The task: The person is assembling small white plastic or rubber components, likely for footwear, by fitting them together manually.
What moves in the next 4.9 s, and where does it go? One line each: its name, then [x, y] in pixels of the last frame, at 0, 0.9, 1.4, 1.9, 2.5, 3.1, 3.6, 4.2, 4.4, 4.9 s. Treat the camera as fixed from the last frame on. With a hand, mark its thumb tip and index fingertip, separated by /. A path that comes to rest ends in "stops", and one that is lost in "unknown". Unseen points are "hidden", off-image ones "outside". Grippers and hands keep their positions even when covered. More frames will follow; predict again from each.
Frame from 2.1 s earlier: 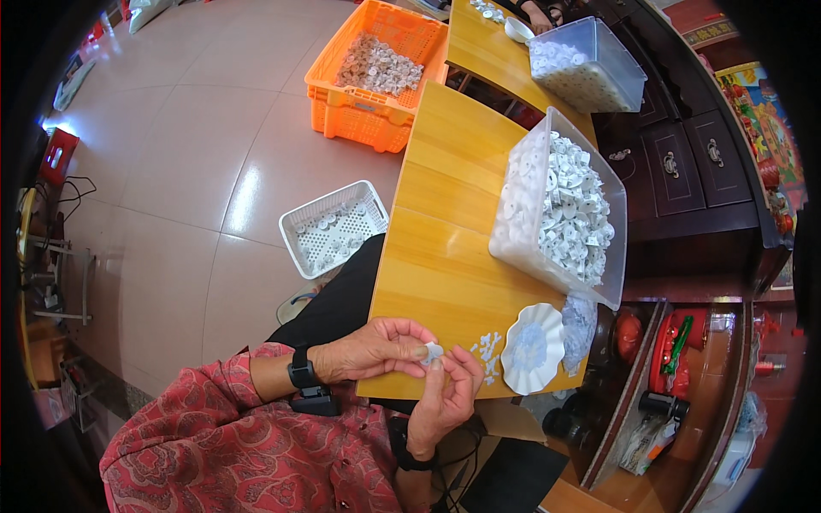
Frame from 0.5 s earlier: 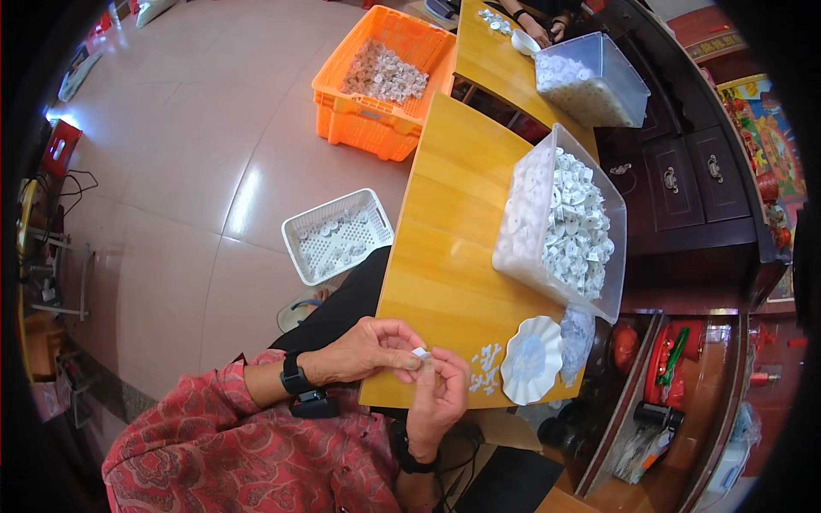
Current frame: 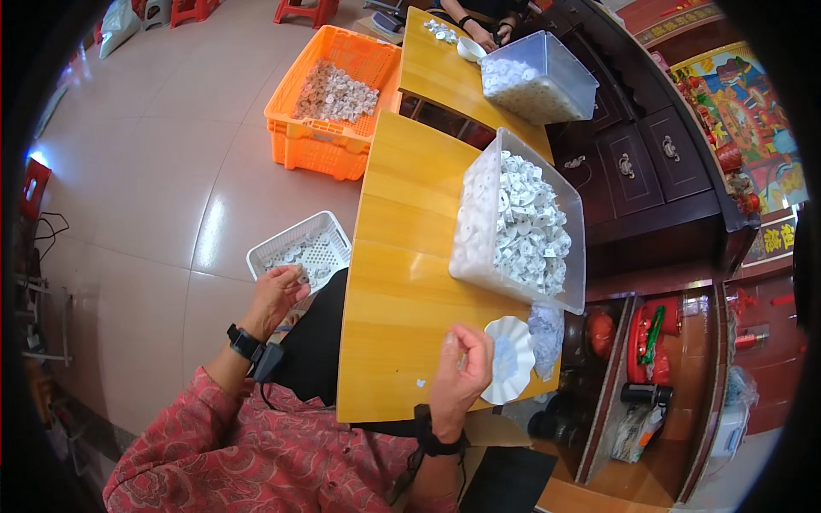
white round plastic part: hidden [540, 271] [395, 365] [385, 364] [388, 366] [390, 367] [399, 375] [394, 373] stops
tiny translucent plastic insert: hidden hidden hidden hidden hidden [433, 392] [411, 417] [407, 394] [406, 385] [408, 381]
left hand: [298, 269]/[298, 268] [350, 311]/[357, 306] [392, 375]/[406, 361] [386, 368]/[394, 359] unknown
right hand: [452, 338]/[457, 333] [543, 276]/[548, 269] [410, 372]/[409, 366] [422, 406]/[425, 390] [439, 400]/[445, 387] [430, 417]/[436, 397] [412, 421]/[414, 419] [409, 394]/[415, 387] [408, 388]/[411, 383] [414, 388]/[419, 380]

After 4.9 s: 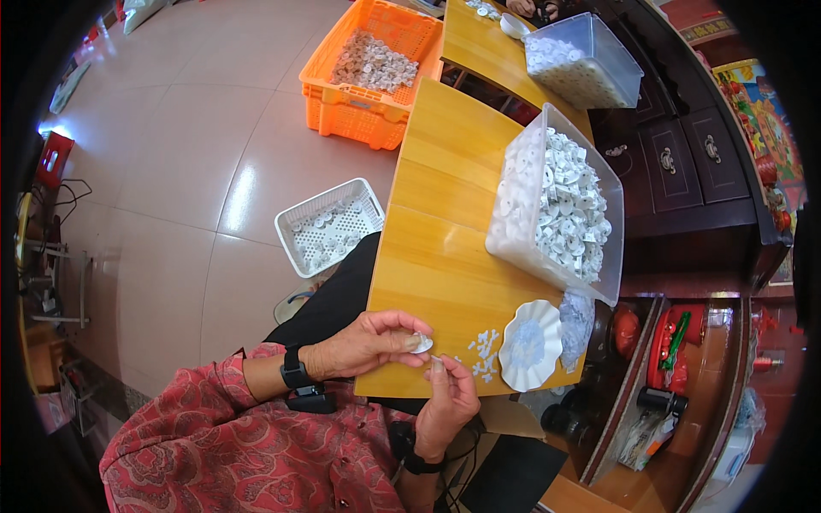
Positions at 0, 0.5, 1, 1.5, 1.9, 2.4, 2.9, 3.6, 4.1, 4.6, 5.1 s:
white round plastic part: [421, 344] [423, 344] [423, 347] [422, 349] [421, 349] [420, 349] [419, 350] [408, 342] [332, 232] hidden hidden
left hand: [412, 336]/[428, 331] [410, 332]/[428, 330] [410, 334]/[426, 336] [411, 337]/[422, 338] [414, 338]/[421, 339] [414, 337]/[419, 340] [415, 339]/[418, 341] [405, 331]/[410, 333] [328, 229]/[331, 236] [331, 228]/[333, 234] [374, 283]/[382, 280]
right hand: [437, 365]/[444, 358] [432, 362]/[439, 358] [430, 361]/[436, 359] [427, 361]/[433, 361] [422, 358]/[430, 358] [424, 357]/[431, 358] [423, 356]/[428, 357] [413, 348]/[419, 346] [522, 311]/[526, 303] [561, 249]/[568, 239] [577, 251]/[591, 246]

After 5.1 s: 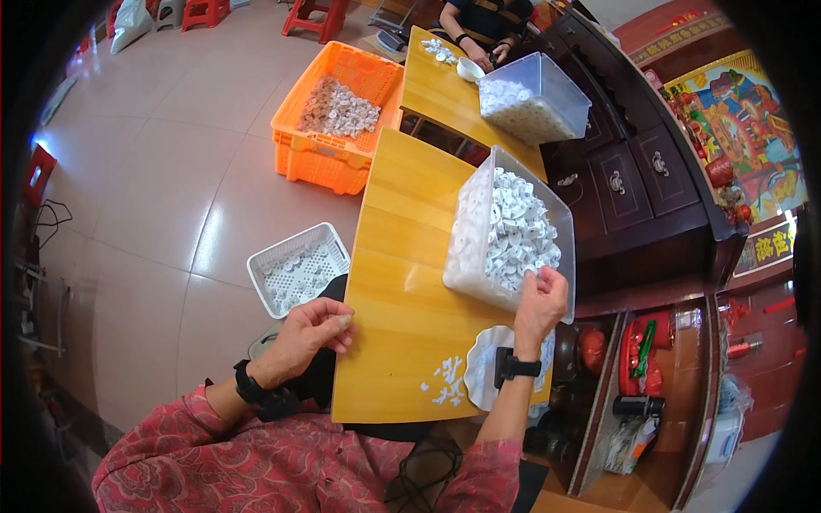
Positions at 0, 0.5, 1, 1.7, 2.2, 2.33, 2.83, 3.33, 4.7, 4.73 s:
white round plastic part: [531, 271] [388, 377] [380, 384] [386, 385] [388, 385] [388, 385] [387, 378] stops
tiny translucent plastic insert: hidden hidden [434, 399] [421, 397] [414, 394] [413, 394] [405, 391] [392, 387] stops
left hand: [343, 318]/[350, 314] [386, 391]/[402, 366] [385, 394]/[393, 381] [386, 386]/[395, 376] [384, 376]/[396, 375] [382, 372]/[395, 376] [376, 362]/[393, 367] [378, 365]/[393, 368] stops
right hand: [527, 276]/[540, 270] [399, 376]/[403, 372] [432, 411]/[438, 402] [420, 425]/[426, 400] [417, 426]/[419, 410] [416, 425]/[418, 416] [410, 400]/[412, 391] [397, 392]/[409, 379] [391, 387]/[395, 391] [392, 387]/[395, 391]

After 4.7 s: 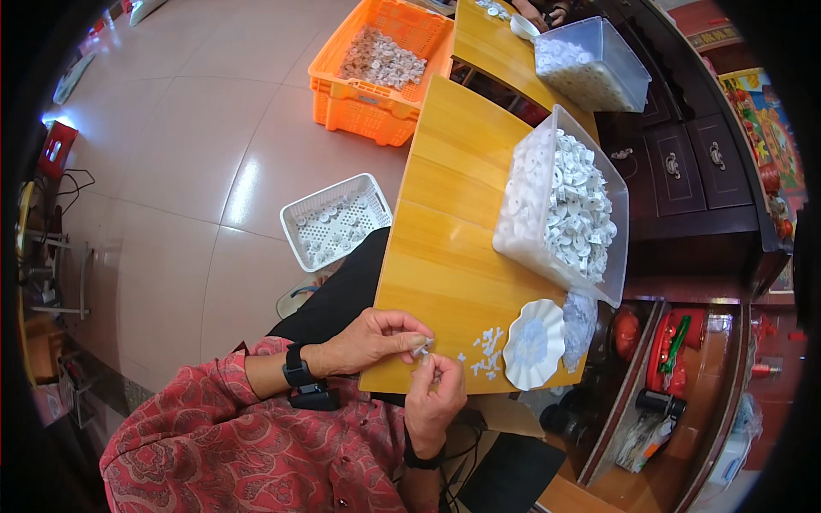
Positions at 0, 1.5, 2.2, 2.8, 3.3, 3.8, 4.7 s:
white round plastic part: [422, 348] [423, 347] [414, 339] [323, 229] hidden hidden hidden
white round plastic part: hidden hidden hidden hidden hidden [573, 226] [425, 349]
left hand: [419, 337]/[431, 337] [421, 340]/[430, 338] [412, 329]/[421, 327] [325, 222]/[328, 224] [338, 231]/[345, 236] [398, 299]/[406, 305] [419, 360]/[434, 348]
right hand: [427, 358]/[430, 362] [427, 356]/[429, 359] [418, 347]/[418, 347] [564, 279]/[567, 270] [560, 231]/[565, 223] [584, 230]/[585, 231] [448, 370]/[454, 368]

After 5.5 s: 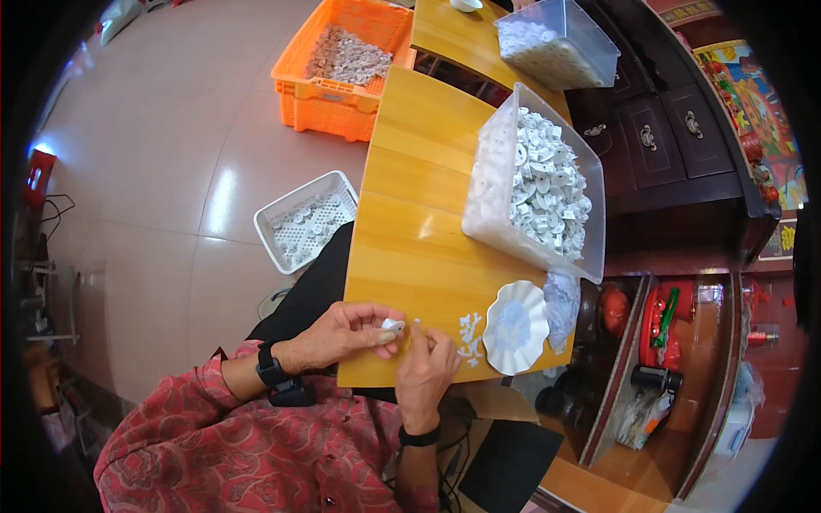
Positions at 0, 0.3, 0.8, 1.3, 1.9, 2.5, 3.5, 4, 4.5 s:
white round plastic part: [393, 327] [384, 310] [384, 311] [393, 319] [397, 331] [401, 337] [394, 341] stops
tiny translucent plastic insert: [417, 321] [408, 345] hidden hidden [413, 345] [403, 349] [397, 350] stops
left hand: [388, 332]/[403, 321] [380, 313]/[393, 301] [379, 316]/[392, 303] [382, 320]/[400, 310] [386, 334]/[406, 320] [388, 346]/[405, 326] [387, 355]/[403, 332] stops
right hand: [422, 344]/[423, 329] [418, 372]/[415, 348] [408, 386]/[408, 357] [409, 382]/[412, 376] [415, 351]/[418, 334] [407, 354]/[424, 346] [402, 355]/[418, 347] stops

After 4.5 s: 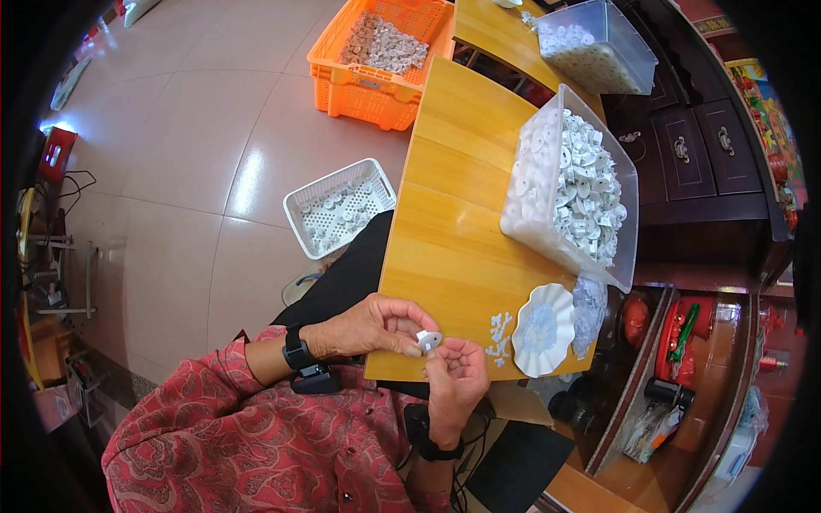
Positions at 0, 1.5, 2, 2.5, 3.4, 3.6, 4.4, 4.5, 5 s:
white round plastic part: hidden hidden hidden hidden hidden hidden [434, 322] [419, 334] [421, 347]
left hand: [416, 352]/[435, 329] [416, 350]/[435, 329] [419, 350]/[434, 329] [414, 341]/[432, 319] [329, 211]/[329, 210] [330, 208]/[333, 208] [423, 337]/[440, 305] [421, 353]/[439, 323] [420, 364]/[434, 350]
right hand: [432, 351]/[447, 342] [434, 346]/[445, 336] [433, 343]/[444, 336] [431, 335]/[439, 327] [582, 250]/[585, 242] [576, 220]/[582, 213] [450, 325]/[454, 320] [431, 338]/[434, 332] [479, 368]/[485, 360]

